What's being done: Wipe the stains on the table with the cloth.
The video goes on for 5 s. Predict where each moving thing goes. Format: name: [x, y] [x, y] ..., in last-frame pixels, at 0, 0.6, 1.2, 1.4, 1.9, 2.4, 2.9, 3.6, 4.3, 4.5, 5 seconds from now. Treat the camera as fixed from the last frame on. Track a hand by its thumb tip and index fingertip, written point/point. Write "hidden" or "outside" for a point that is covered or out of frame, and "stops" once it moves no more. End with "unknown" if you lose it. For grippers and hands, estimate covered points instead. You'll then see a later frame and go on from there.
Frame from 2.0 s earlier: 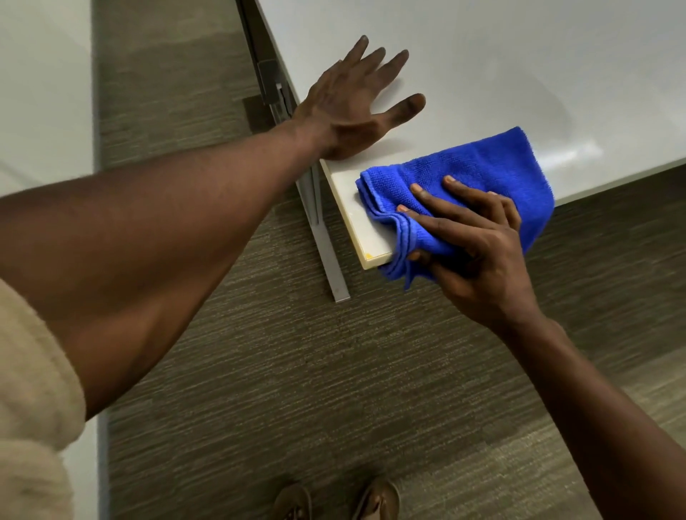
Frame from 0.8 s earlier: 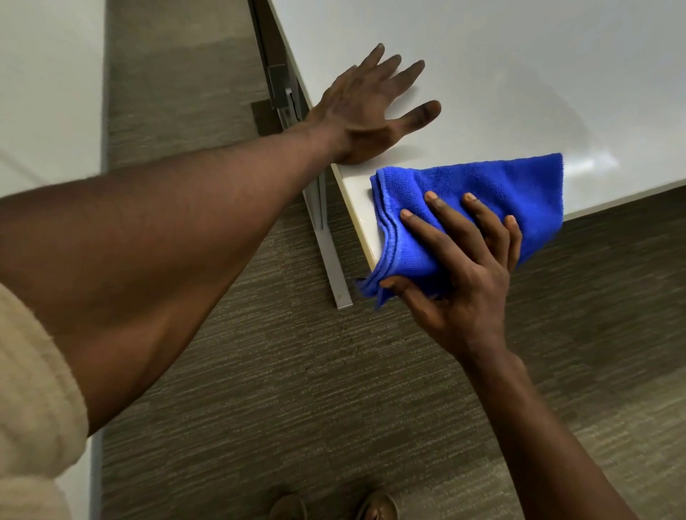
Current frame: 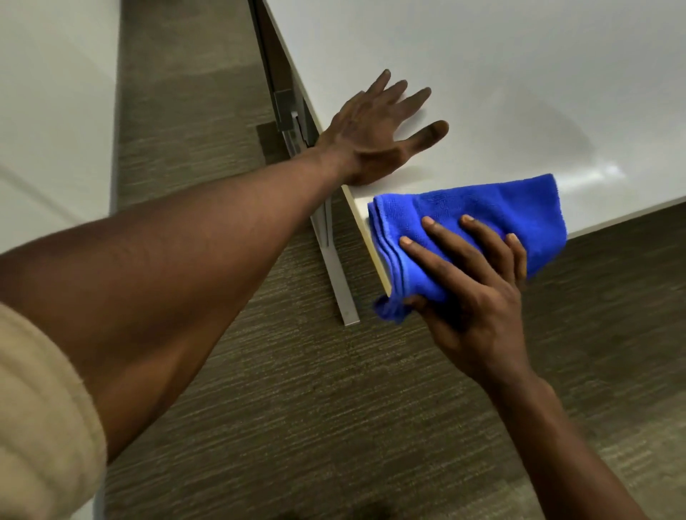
blue microfiber cloth: [466, 238] [485, 243] [468, 239] [453, 238] [449, 243] [454, 247] [454, 247] [444, 244] [429, 244] [430, 249] [437, 244]
right hand: [404, 290]/[414, 237] [431, 285]/[440, 233] [411, 283]/[430, 227] [379, 278]/[408, 220] [383, 299]/[406, 229] [379, 279]/[403, 232] [385, 282]/[406, 244] [386, 278]/[402, 238] [369, 276]/[370, 237] [354, 265]/[357, 220] [380, 304]/[375, 283]

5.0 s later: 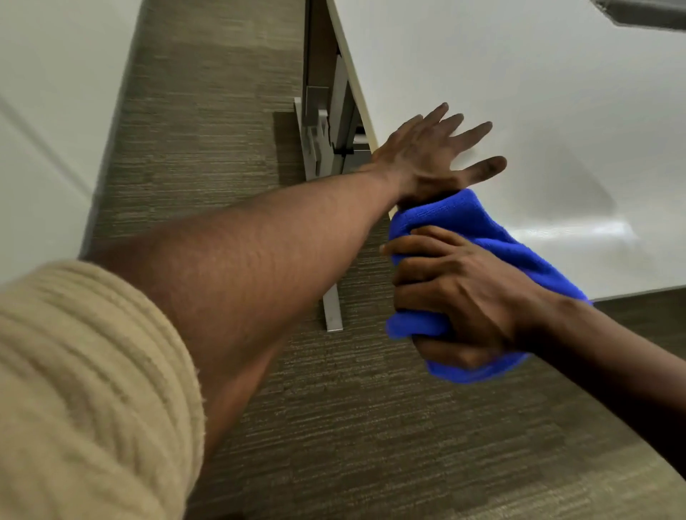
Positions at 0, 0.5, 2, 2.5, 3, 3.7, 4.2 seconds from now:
blue microfiber cloth: [477, 284] [470, 286] [471, 284] [465, 288] [456, 276] [459, 278] [467, 284]
left hand: [493, 163]/[482, 123] [492, 161]/[480, 125] [495, 153]/[465, 124] [487, 146]/[462, 120] [488, 145]/[462, 122] [486, 148]/[459, 127] [484, 140]/[461, 119]
right hand: [409, 332]/[404, 308] [393, 328]/[413, 314] [394, 321]/[400, 293] [383, 319]/[393, 291] [375, 305]/[388, 292] [370, 296]/[401, 296] [387, 297]/[398, 289]

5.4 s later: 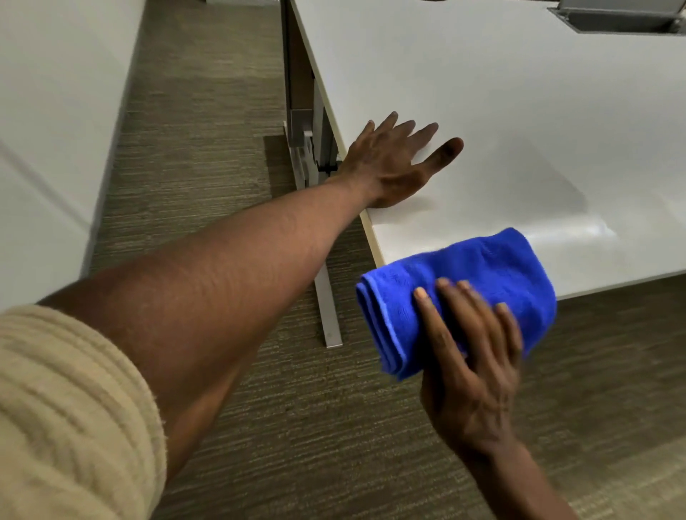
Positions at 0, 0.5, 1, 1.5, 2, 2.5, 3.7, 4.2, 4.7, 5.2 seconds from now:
blue microfiber cloth: [459, 300] [450, 292] [443, 294] [450, 295] [449, 300] [446, 294] [421, 313] [432, 302] [512, 296] [440, 315]
right hand: [432, 335]/[429, 286] [381, 293]/[380, 263] [357, 260]/[362, 240] [384, 314]/[379, 296] [381, 363]/[388, 341] [381, 355]/[387, 326] [375, 315]/[373, 281] [397, 292]/[414, 259] [492, 290]/[498, 258] [372, 289]/[363, 269]

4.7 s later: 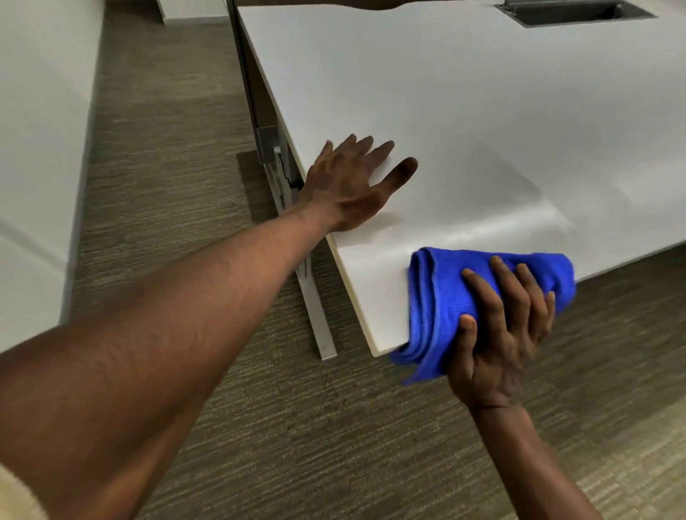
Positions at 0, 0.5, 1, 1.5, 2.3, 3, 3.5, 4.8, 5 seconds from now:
blue microfiber cloth: [480, 306] [414, 332] [407, 321] [406, 327] [463, 298] [494, 264] [441, 211] [423, 152] [404, 151]
left hand: [407, 165]/[387, 143] [409, 167]/[387, 146] [407, 165]/[387, 145] [407, 165]/[388, 144] [408, 168]/[387, 139] [407, 162]/[384, 136] [407, 164]/[383, 124] [383, 154]/[353, 113] [371, 147]/[335, 114]
right hand: [460, 303]/[465, 268] [343, 314]/[334, 294] [361, 326]/[354, 297] [363, 339]/[353, 300] [407, 275]/[409, 218] [428, 234]/[438, 182] [397, 180]/[397, 143] [376, 130]/[377, 103] [360, 142]/[346, 116]

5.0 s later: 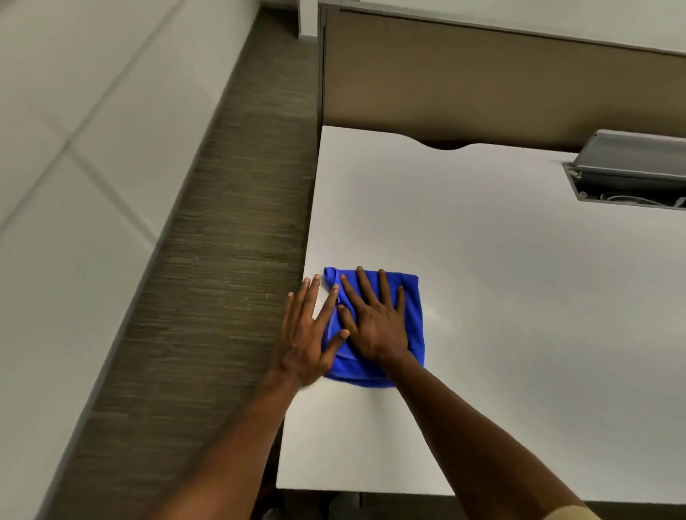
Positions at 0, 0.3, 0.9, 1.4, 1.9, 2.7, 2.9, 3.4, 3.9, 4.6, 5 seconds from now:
blue microfiber cloth: [374, 327] [401, 400] [370, 318] [420, 347] [423, 340] [426, 334] [398, 310] [442, 359] [424, 398] [405, 377] [399, 314]
left hand: [343, 326]/[331, 287] [343, 326]/[330, 289] [332, 316]/[315, 285] [342, 323]/[333, 287] [345, 325]/[336, 289] [343, 322]/[331, 286] [343, 321]/[332, 285] [342, 321]/[330, 285] [342, 319]/[331, 284] [345, 325]/[336, 289] [348, 327]/[337, 289]
right hand: [341, 313]/[345, 281] [360, 382]/[359, 343] [337, 301]/[335, 275] [393, 331]/[399, 300] [394, 318]/[397, 290] [398, 311]/[405, 284] [374, 285]/[392, 263] [408, 334]/[417, 303] [386, 388]/[389, 344] [365, 360]/[375, 318] [361, 296]/[371, 263]

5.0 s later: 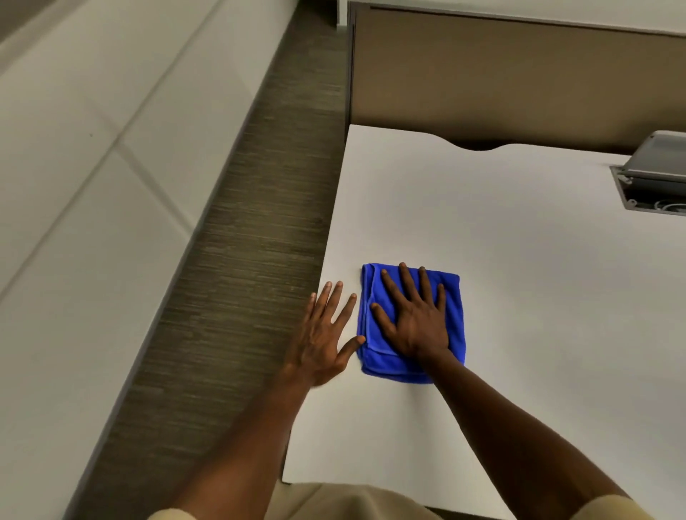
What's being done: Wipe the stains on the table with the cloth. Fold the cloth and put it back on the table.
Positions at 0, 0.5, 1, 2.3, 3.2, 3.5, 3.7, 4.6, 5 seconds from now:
blue microfiber cloth: [413, 323] [405, 312] [400, 294] [400, 298] [399, 299] [398, 298] [399, 298] [405, 298] [405, 298]
left hand: [360, 333]/[352, 294] [360, 334]/[354, 296] [359, 332]/[353, 294] [355, 328]/[367, 324] [353, 292]/[358, 299] [360, 332]/[361, 333] [364, 335]/[361, 333] [356, 331]/[358, 325] [363, 321]/[363, 321]
right hand: [376, 302]/[388, 269] [368, 298]/[382, 263] [405, 288]/[418, 275] [449, 339]/[449, 323] [447, 312]/[446, 305] [435, 336]/[435, 327] [426, 350]/[432, 327] [454, 350]/[443, 331] [451, 352]/[445, 339]

